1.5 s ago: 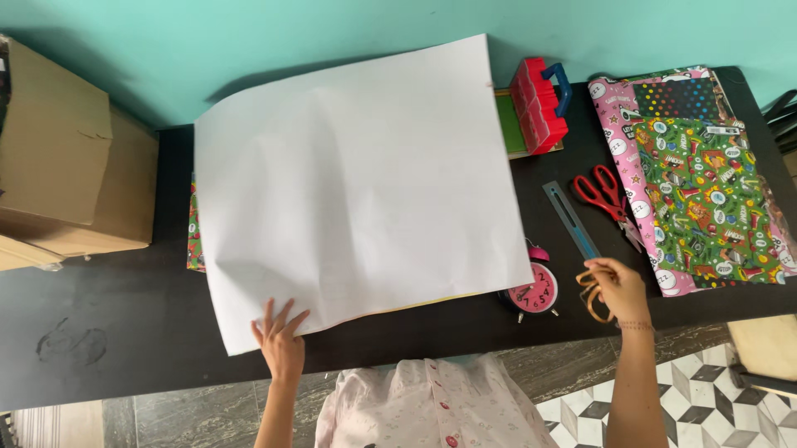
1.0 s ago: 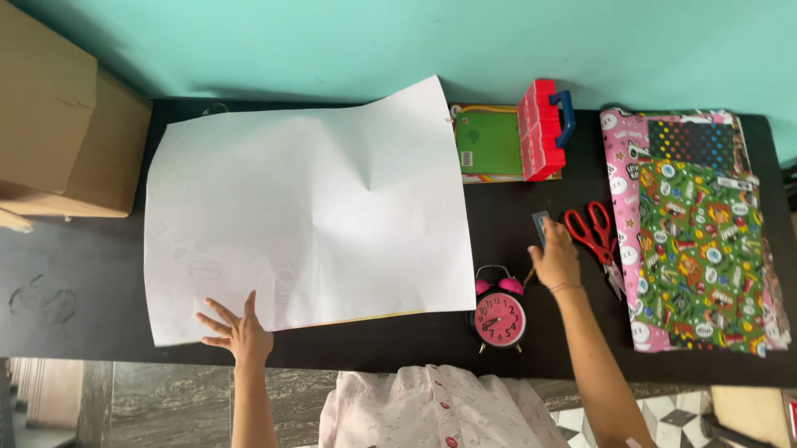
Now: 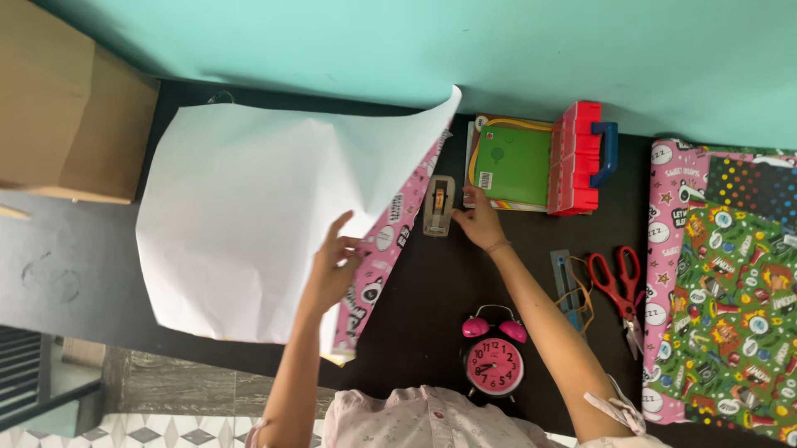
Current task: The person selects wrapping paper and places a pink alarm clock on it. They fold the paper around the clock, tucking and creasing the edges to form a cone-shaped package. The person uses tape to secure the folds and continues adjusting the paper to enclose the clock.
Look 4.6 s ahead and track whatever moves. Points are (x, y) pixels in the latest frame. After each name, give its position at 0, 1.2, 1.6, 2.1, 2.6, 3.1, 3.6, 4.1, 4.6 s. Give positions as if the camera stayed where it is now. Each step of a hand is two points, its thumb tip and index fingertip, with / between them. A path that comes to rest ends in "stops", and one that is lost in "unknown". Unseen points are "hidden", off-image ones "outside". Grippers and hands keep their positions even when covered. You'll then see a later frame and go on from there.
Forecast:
pink panda wrapping paper sheet with white back: (280, 224) (264, 205) (264, 206) (263, 204) (265, 209) (307, 196) (374, 211) (383, 212) (381, 217)
beige tape dispenser: (438, 205) (547, 245) (573, 233) (573, 233) (573, 233) (573, 233) (568, 200) (581, 149) (562, 153)
black and red utility knife: hidden (439, 128) (439, 128) (439, 128) (426, 144) (580, 150) (576, 137) stops
stack of notebooks with green cover: (517, 164) (517, 164) (550, 157) (604, 150) (604, 131) stops
red plastic case with blue handle: (577, 159) (577, 159) (610, 153) (671, 157) (651, 154) stops
left hand: (358, 258)/(348, 217) (303, 245)/(314, 207) (307, 249)/(315, 212) (297, 258)/(301, 220) (309, 269)/(318, 233) (413, 270)/(436, 248) (472, 274)/(494, 249) (476, 269)/(496, 244) (468, 273)/(485, 245)
right hand: (453, 210)/(465, 188) (536, 249)/(570, 221) (490, 206)/(488, 176) (529, 180)/(529, 154) (435, 160)/(435, 136) (573, 188)/(612, 169) (545, 209)/(573, 172) (562, 164)/(584, 125) (551, 158)/(572, 121)

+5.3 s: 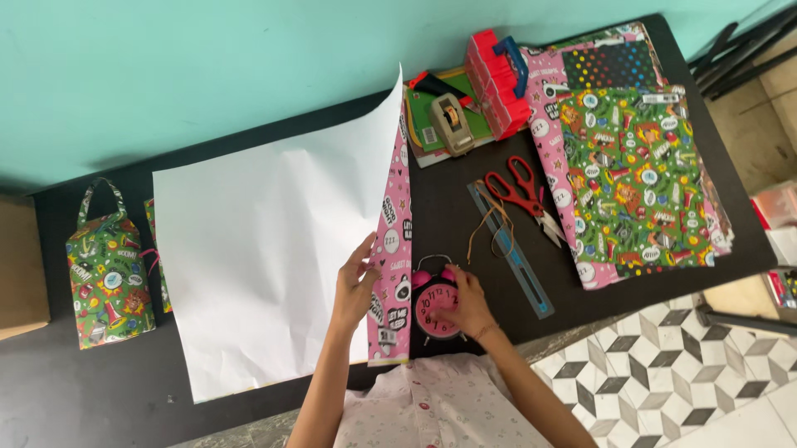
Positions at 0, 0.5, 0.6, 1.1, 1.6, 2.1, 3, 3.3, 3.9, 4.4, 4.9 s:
pink panda wrapping paper sheet with white back: (284, 255) (322, 269) (325, 271) (323, 286) (336, 282) stops
pink alarm clock: (440, 309) (465, 379) (480, 389) (498, 408) (337, 366) (317, 311) (317, 295) (319, 294) stops
left hand: (377, 270)/(373, 235) (371, 322)/(348, 292) (363, 339)/(338, 307) (358, 366)/(340, 334) (331, 371)/(306, 336) (327, 365)/(303, 329) (325, 365)/(302, 328) (325, 366)/(301, 329) (321, 369)/(298, 331) (321, 365)/(296, 330) (307, 370)/(276, 346)
right hand: (432, 319)/(451, 265) (475, 340)/(505, 312) (493, 349)/(527, 321) (527, 354)/(586, 334) (359, 323)/(382, 281) (338, 286)/(352, 245) (335, 278)/(347, 244) (335, 277)/(349, 243) (354, 284)/(372, 246) (388, 327)/(397, 302) (402, 348)/(407, 323)

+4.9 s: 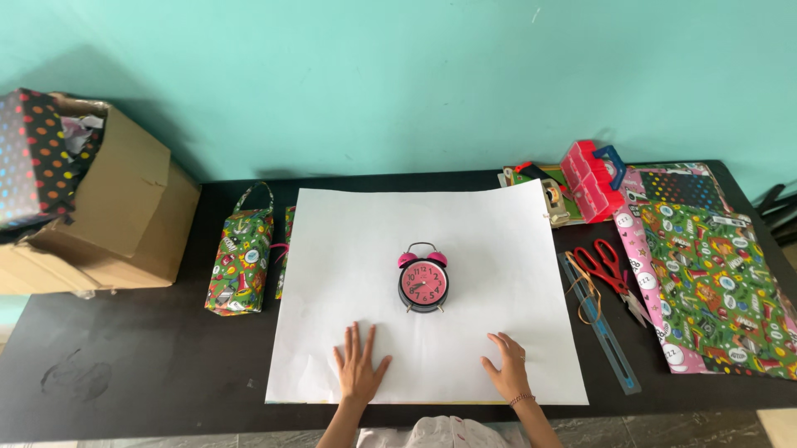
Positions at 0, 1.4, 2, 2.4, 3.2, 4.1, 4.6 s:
pink panda wrapping paper sheet with white back: (423, 289) (427, 297) (458, 285) (462, 280) (464, 276) (453, 276) (459, 268)
left hand: (390, 357)/(371, 325) (304, 395)/(304, 407) (403, 327)/(399, 325) (449, 281)/(445, 275) (458, 280)/(460, 257) (451, 286)/(451, 272) (451, 283)/(450, 280)
right hand: (481, 358)/(488, 333) (427, 319)/(422, 286) (432, 300)/(425, 281) (465, 265)/(443, 270) (476, 274)/(475, 279) (485, 279)/(490, 266) (466, 282)/(469, 265)

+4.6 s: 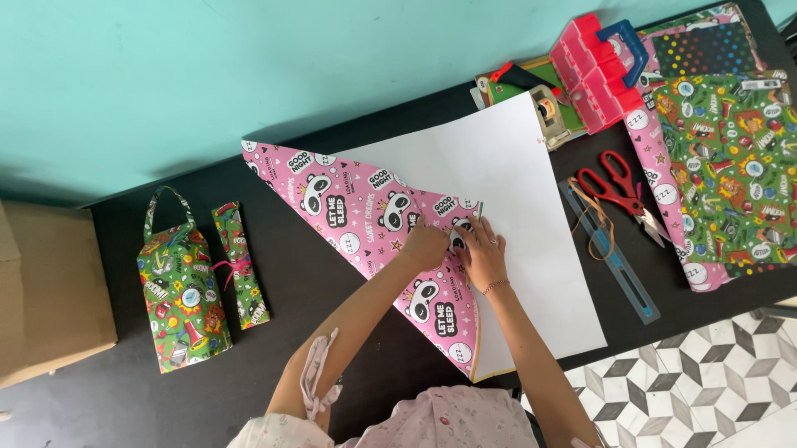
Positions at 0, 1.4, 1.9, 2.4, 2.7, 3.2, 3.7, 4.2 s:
right hand: (458, 250)/(458, 230) (455, 256)/(449, 247) (452, 255)/(447, 231) (446, 279)/(451, 285) (455, 292)/(461, 306) (482, 309)/(481, 297) (476, 297)/(472, 279) (486, 306)/(469, 299)

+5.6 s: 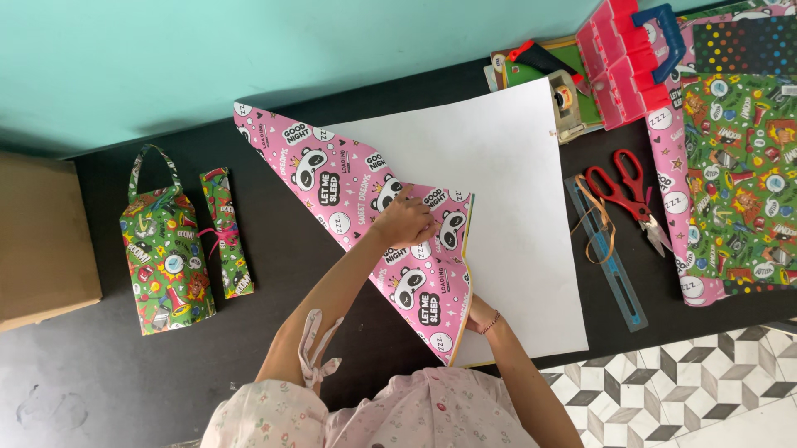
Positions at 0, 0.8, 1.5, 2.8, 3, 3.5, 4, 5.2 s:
pink panda wrapping paper sheet with white back: (438, 214) (442, 220) (441, 219) (446, 230) (445, 230) (438, 225) (432, 230) (427, 226)
left hand: (436, 226)/(421, 227) (436, 230)/(422, 229) (372, 256)/(352, 245) (385, 258)/(378, 253) (379, 259)/(377, 254) (363, 268)/(368, 255) (353, 273)/(335, 255) (352, 250)/(365, 244)
right hand: (448, 287)/(434, 288) (444, 260)/(468, 245) (426, 241)/(429, 216) (406, 234)/(418, 226) (397, 240)/(408, 226) (369, 264)/(389, 228) (346, 269)/(366, 228) (411, 284)/(419, 259)

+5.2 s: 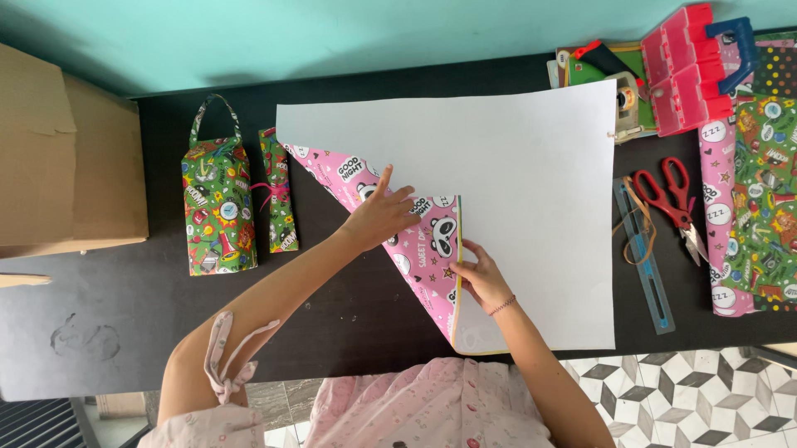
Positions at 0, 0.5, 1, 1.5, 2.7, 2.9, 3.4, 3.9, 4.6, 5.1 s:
left hand: (398, 223)/(412, 219) (398, 225)/(408, 218) (391, 207)/(418, 174) (426, 238)/(397, 231) (430, 246)/(427, 241) (428, 249)/(426, 243) (432, 249)/(427, 242) (423, 248)/(419, 244) (413, 240)/(412, 240) (446, 227)/(440, 211)
right hand: (452, 264)/(459, 242) (453, 270)/(458, 243) (417, 241)/(438, 188) (452, 224)/(455, 199) (454, 208)/(458, 198) (452, 214)/(454, 201) (440, 219)/(445, 201) (441, 220)/(449, 210) (443, 223)/(437, 210) (450, 216)/(458, 198)

